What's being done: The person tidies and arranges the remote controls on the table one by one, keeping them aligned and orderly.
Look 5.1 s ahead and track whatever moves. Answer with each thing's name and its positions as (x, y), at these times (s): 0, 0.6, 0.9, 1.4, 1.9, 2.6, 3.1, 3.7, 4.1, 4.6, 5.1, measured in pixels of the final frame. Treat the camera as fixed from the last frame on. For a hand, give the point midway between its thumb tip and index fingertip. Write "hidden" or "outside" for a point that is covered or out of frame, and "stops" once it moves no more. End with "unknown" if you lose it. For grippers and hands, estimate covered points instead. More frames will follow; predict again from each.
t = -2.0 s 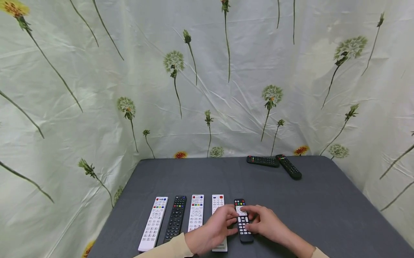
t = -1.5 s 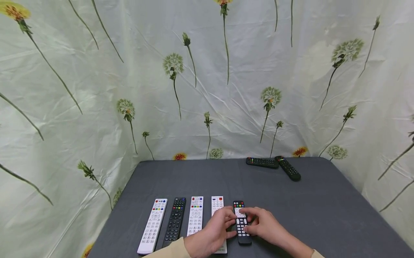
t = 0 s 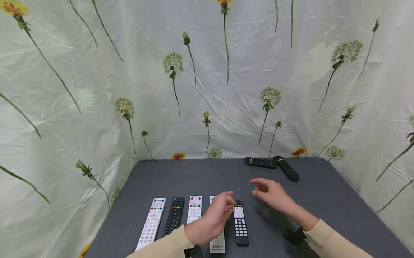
rounded black remote: (261, 163) (261, 163) (260, 163) (259, 164) (257, 168) (252, 178) (251, 181) (251, 182) (255, 187) (256, 201) (259, 214)
left hand: (232, 199) (239, 177) (238, 176) (239, 175) (238, 176) (240, 174) (243, 173) (244, 174) (247, 181) (247, 192) (249, 203)
right hand: (250, 189) (259, 163) (262, 164) (264, 166) (259, 172) (251, 181) (249, 182) (251, 182) (254, 188) (256, 202) (258, 215)

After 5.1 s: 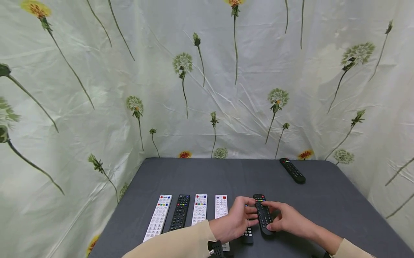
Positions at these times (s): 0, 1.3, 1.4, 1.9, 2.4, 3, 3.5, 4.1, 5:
rounded black remote: (293, 171) (293, 171) (293, 171) (293, 171) (292, 170) (280, 174) (274, 179) (273, 176) (280, 188)
left hand: (255, 203) (258, 208) (259, 207) (272, 189) (259, 176) (261, 173) (270, 180) (270, 178) (277, 191)
right hand: (264, 215) (267, 219) (268, 214) (289, 178) (294, 169) (282, 177) (274, 182) (276, 177) (284, 187)

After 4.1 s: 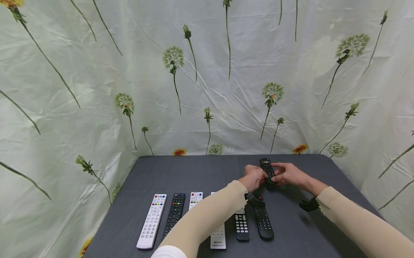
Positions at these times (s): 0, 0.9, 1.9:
rounded black remote: (268, 172) (275, 185) (284, 217)
left hand: (265, 174) (272, 187) (284, 225)
right hand: (271, 173) (280, 183) (289, 213)

